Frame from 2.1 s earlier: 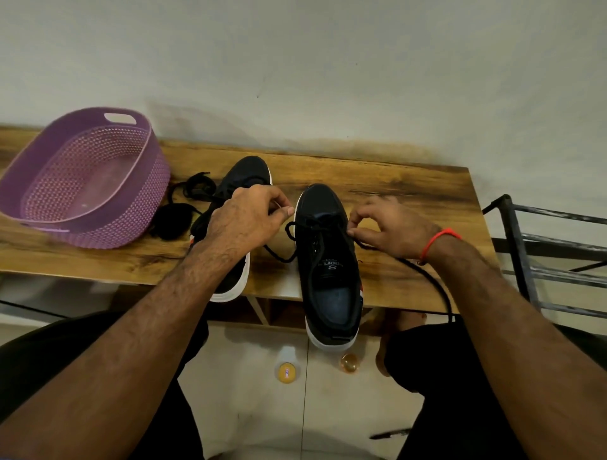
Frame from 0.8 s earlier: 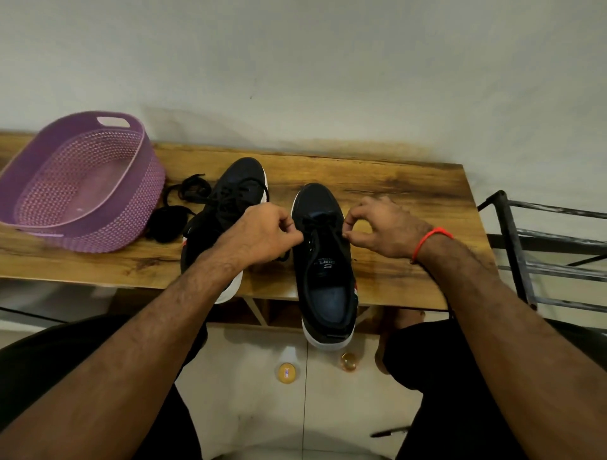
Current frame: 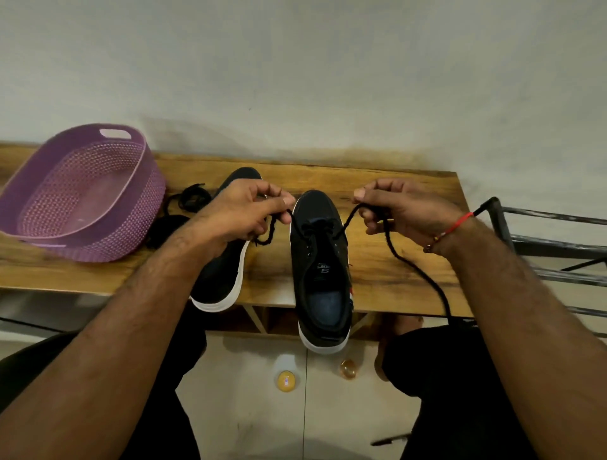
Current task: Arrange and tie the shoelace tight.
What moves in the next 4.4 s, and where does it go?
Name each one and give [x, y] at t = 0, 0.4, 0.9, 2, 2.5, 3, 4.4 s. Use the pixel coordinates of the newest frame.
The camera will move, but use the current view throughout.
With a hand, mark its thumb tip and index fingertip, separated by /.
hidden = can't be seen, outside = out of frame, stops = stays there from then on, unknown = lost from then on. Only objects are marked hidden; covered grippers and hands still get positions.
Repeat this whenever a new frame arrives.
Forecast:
black shoelace: [322, 228] [323, 208] [355, 112] outside outside [361, 100] [308, 231]
left hand: [290, 199]/[293, 202] [284, 124]/[308, 137] outside unknown
right hand: [355, 196]/[353, 203] [377, 160]/[344, 138] outside unknown

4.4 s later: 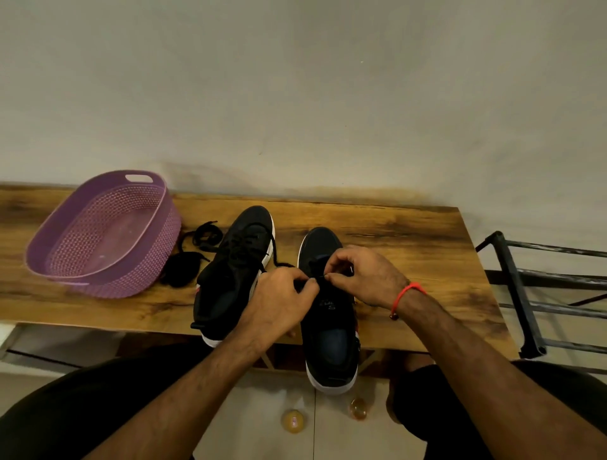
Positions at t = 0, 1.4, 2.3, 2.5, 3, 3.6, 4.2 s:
black shoelace: [315, 269] [290, 281] [287, 272] [283, 285] [284, 287] [286, 289] [289, 289]
left hand: [315, 278]/[314, 286] [271, 241]/[270, 240] [278, 287]/[268, 240] [269, 306]/[277, 280] [286, 291]/[282, 272] [280, 284]/[286, 264] [275, 283]/[265, 293]
right hand: [327, 275]/[325, 274] [305, 272]/[304, 271] [301, 258]/[295, 252] [296, 271]/[289, 266] [295, 273]/[290, 265] [304, 264]/[294, 260] [316, 254]/[304, 252]

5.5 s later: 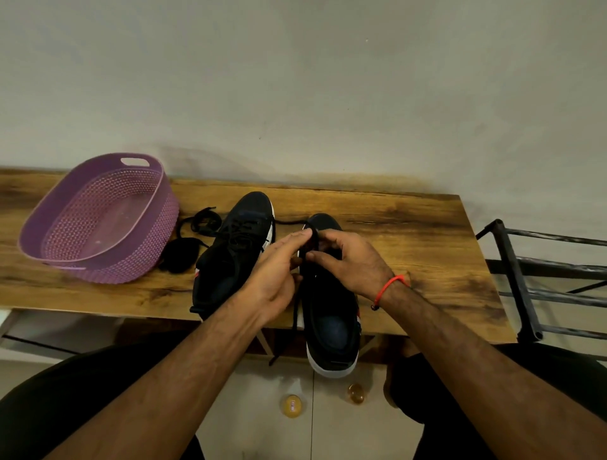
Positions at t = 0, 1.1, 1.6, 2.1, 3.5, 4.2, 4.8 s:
black shoelace: [303, 254] [317, 241] [306, 240] [296, 246] [338, 261] [341, 260] [336, 258]
left hand: [310, 229]/[321, 233] [290, 258]/[289, 274] [297, 218]/[316, 228] [285, 221]/[290, 207] [342, 266]/[338, 257] [340, 264]/[336, 257] [311, 252]/[319, 237]
right hand: [306, 254]/[302, 237] [380, 190]/[367, 188] [317, 232]/[310, 225] [310, 248]/[305, 239] [346, 256]/[345, 265] [348, 260]/[351, 264] [344, 270]/[345, 269]

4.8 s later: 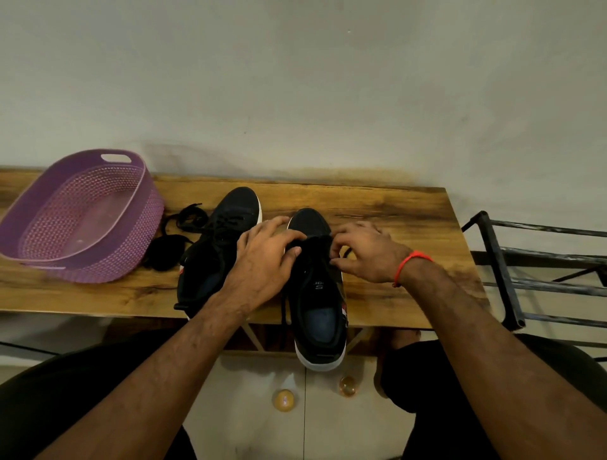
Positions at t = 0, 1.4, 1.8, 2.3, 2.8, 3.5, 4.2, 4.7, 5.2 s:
black shoelace: [322, 251] [323, 258] [323, 259] [322, 259] [313, 244] [355, 121] [361, 83] [363, 68] [340, 171]
left hand: [297, 246]/[305, 231] [303, 264]/[297, 262] [292, 261]/[290, 263] [288, 257]/[287, 263] [268, 178]/[291, 203] outside outside outside outside
right hand: [331, 264]/[331, 262] [338, 266]/[337, 264] [341, 261]/[342, 261] [347, 258]/[348, 261] [349, 178]/[334, 206] outside outside outside outside

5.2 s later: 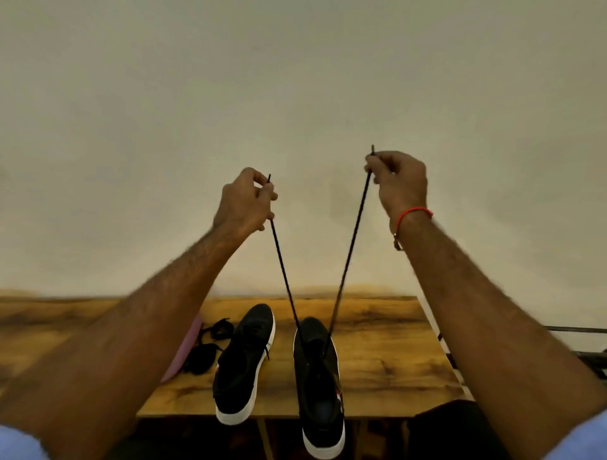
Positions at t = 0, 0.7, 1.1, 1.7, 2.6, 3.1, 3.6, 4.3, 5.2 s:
black shoelace: [318, 294] [315, 342] [305, 352] [296, 350] [284, 338] [289, 331] [279, 335] [290, 355] [304, 330]
black sneaker with white sole: [318, 387] [318, 387] [318, 387] [318, 383] [318, 381] [311, 373] [306, 377] [307, 376] [311, 375]
left hand: [268, 183]/[267, 184] [293, 345]/[287, 337] [305, 365]/[304, 368] [300, 367]/[304, 369] [250, 298]/[256, 299] [297, 338]/[302, 335] [261, 311]/[262, 308] [289, 329]/[281, 331] [309, 315]/[303, 311]
right hand: [365, 162]/[364, 166] [324, 337]/[323, 337] [315, 357]/[315, 357] [305, 359]/[307, 359] [296, 362]/[296, 355] [290, 329]/[284, 323] [297, 347]/[291, 344] [314, 371]/[315, 346] [307, 331]/[306, 330]

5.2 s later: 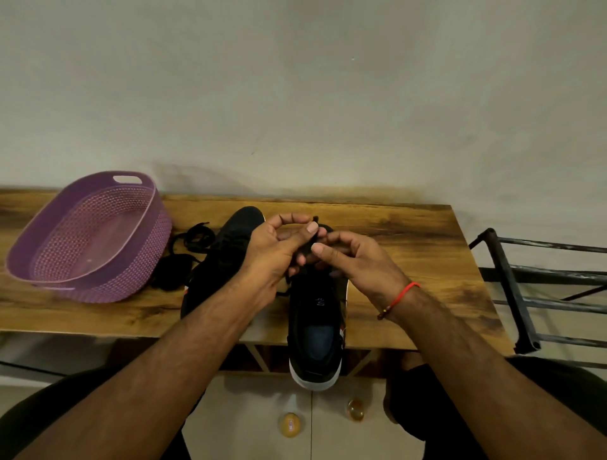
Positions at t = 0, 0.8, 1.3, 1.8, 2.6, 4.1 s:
black shoelace: [309, 247] [330, 249] [322, 267] [329, 279] [333, 282] [347, 268]
left hand: [317, 227]/[309, 220] [326, 246]/[332, 235] [317, 254]/[323, 248] [325, 281]/[322, 277] [334, 282]/[328, 277] [334, 283]/[327, 274]
right hand: [313, 249]/[312, 247] [328, 248]/[336, 235] [322, 294]/[338, 275] [342, 289]/[333, 289] [339, 279]/[333, 286] [363, 241]/[359, 249]

